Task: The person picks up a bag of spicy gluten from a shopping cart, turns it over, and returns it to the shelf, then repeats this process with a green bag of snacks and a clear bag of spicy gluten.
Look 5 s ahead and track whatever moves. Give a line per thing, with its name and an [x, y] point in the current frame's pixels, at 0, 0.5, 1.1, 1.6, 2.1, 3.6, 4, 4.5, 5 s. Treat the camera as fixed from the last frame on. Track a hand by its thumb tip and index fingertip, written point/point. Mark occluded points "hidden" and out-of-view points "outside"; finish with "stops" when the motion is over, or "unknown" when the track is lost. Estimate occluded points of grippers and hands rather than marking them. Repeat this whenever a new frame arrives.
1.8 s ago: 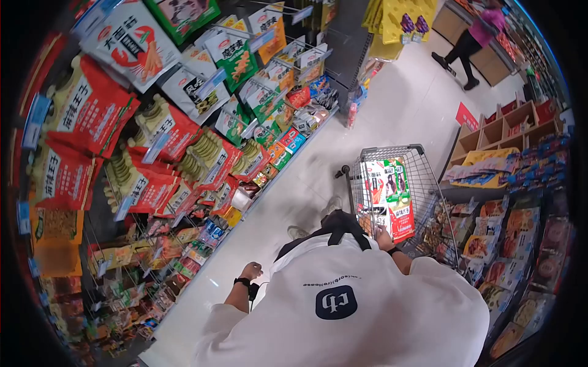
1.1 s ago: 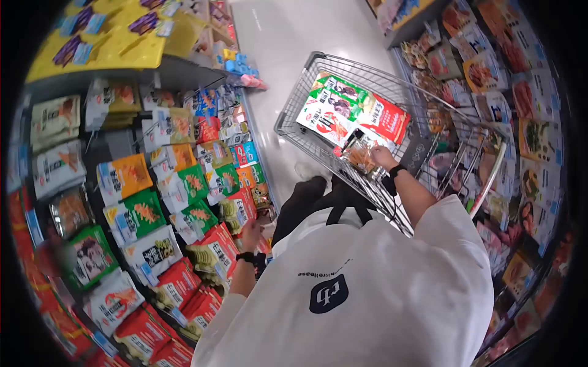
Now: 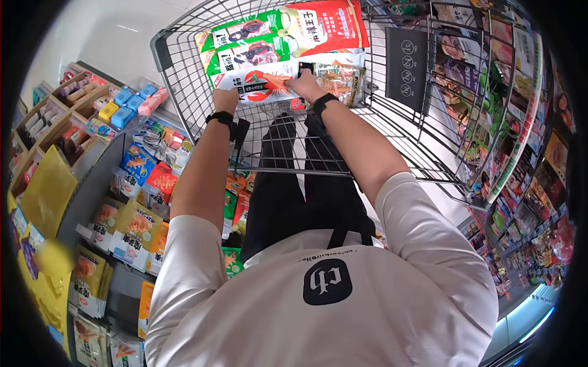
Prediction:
white spicy gluten bag with red crayfish: [258, 84] [259, 86] [258, 72] [220, 77] [159, 163] outside outside [297, 361] [320, 355]
left hand: [236, 90]/[224, 90] [234, 92]/[221, 90] [238, 84]/[217, 76] [234, 96]/[228, 83] [179, 208]/[168, 180] outside outside/[291, 366] [311, 361]/[305, 357] [333, 354]/[329, 351]
right hand: [284, 82]/[298, 76] [280, 86]/[287, 80] [289, 71]/[290, 66] [283, 96]/[276, 80] [216, 169]/[205, 149] outside outside/[273, 366] [286, 361]/[287, 356] [312, 354]/[310, 348]

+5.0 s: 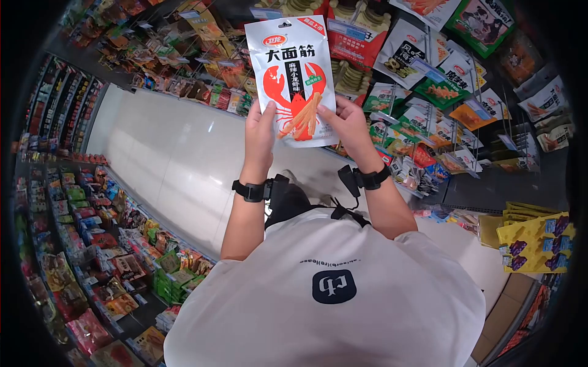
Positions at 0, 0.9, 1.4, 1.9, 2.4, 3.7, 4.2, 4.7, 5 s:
white spicy gluten bag with red crayfish: [292, 82] [485, 186] [480, 223] [482, 227] [498, 249] [500, 243] [498, 242] [502, 238] [501, 238]
left hand: [272, 102]/[277, 93] [464, 191]/[473, 178] unknown
right hand: [320, 108]/[317, 100] [471, 218]/[472, 210] [462, 252]/[465, 245] [462, 254]/[466, 248] [476, 252]/[479, 244] [470, 269]/[471, 254] unknown

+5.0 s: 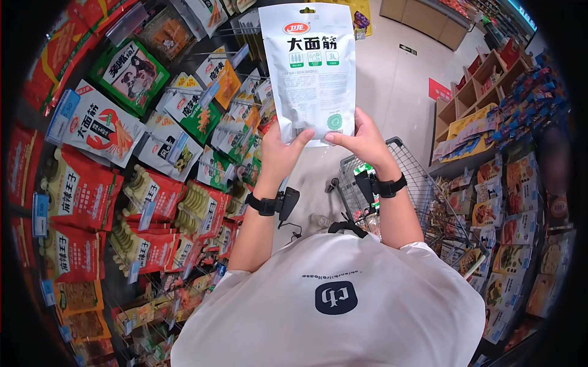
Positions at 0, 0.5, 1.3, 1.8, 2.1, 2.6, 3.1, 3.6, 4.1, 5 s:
white spicy gluten bag with red crayfish: [310, 75] [312, 75] [308, 79] [303, 79] [303, 78] [302, 79] [296, 76] [298, 78] [298, 80] [258, 76]
left hand: [311, 131]/[301, 118] [316, 137]/[302, 114] [312, 138]/[300, 120] [308, 138]/[296, 120] [308, 137]/[295, 119] [303, 138]/[292, 120] [298, 136]/[285, 118] [300, 135]/[286, 117] [300, 135]/[287, 116] [224, 134]/[185, 118]
right hand: [328, 137]/[331, 109] [329, 131]/[335, 103] [326, 136]/[331, 108] [328, 134]/[328, 117] [330, 134]/[328, 119] [328, 140]/[324, 120] [326, 137]/[323, 114] [327, 132]/[320, 121] [327, 130]/[321, 123] [259, 112]/[252, 105]

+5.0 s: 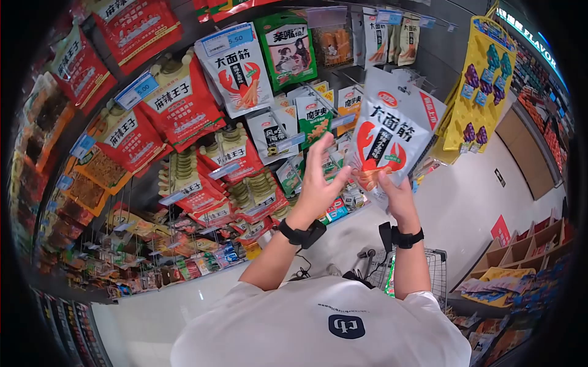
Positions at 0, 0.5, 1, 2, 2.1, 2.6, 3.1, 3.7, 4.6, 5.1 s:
white spicy gluten bag with red crayfish: [390, 138] [291, 137] [263, 111] [240, 86] [239, 82] [238, 78] stops
left hand: [348, 169]/[328, 134] [284, 151]/[270, 142] [237, 85]/[236, 81] [212, 62]/[214, 56] [211, 62]/[212, 56] [205, 63]/[192, 51] [235, 178]/[232, 168] [261, 292]/[262, 290] [306, 249]/[303, 252] [392, 240]/[391, 241]
right hand: [382, 172]/[378, 161] [316, 129]/[311, 114] [273, 71]/[267, 70] [243, 44]/[239, 45] [243, 45]/[241, 45] [247, 44]/[250, 40] [336, 114]/[334, 113] [390, 256]/[396, 251] [366, 343]/[363, 343] [394, 330]/[390, 331]

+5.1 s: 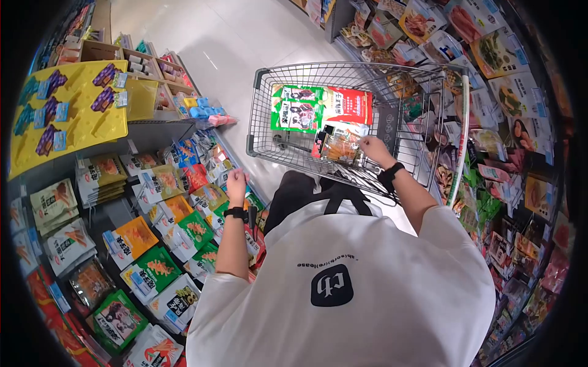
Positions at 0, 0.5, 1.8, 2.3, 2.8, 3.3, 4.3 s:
green snack bag with cartoon characters: [297, 116] [297, 116] [302, 117] [317, 96] [316, 111] [255, 146] [145, 237]
left hand: [240, 170]/[242, 169] [290, 125]/[294, 128] [288, 118]/[293, 116] [298, 108]/[304, 102] [289, 134]/[298, 126] [225, 188]/[234, 174] [150, 283]/[147, 270]
right hand: [361, 143]/[362, 144] [321, 117]/[321, 121] [312, 110]/[316, 111] [337, 104]/[337, 102] [351, 127]/[340, 123] [290, 165]/[280, 161] [144, 230]/[149, 234]

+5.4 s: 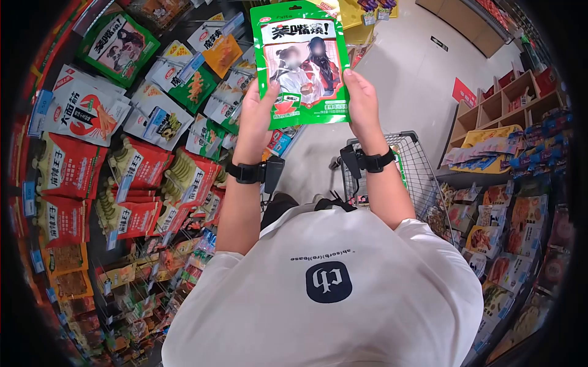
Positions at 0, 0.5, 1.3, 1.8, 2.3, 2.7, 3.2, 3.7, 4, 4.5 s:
green snack bag with cartoon characters: [300, 64] [295, 60] [295, 66] [306, 65] [311, 67] [315, 68] [317, 67] [314, 69] [313, 70] [302, 65]
left hand: [274, 81]/[279, 72] [274, 81]/[276, 71] [272, 93]/[268, 81] [285, 94]/[283, 83] [289, 95]/[286, 83] [294, 98]/[291, 87] [295, 96]/[290, 86] [293, 98]/[291, 89] [292, 99]/[289, 90] [281, 96]/[279, 88]
right hand: [348, 71]/[333, 73] [339, 70]/[330, 71] [328, 74]/[313, 73] [340, 77]/[325, 76] [343, 80]/[329, 78] [346, 84]/[334, 82] [346, 84]/[335, 80] [343, 86]/[331, 82] [341, 85]/[329, 79] [330, 83]/[321, 77]

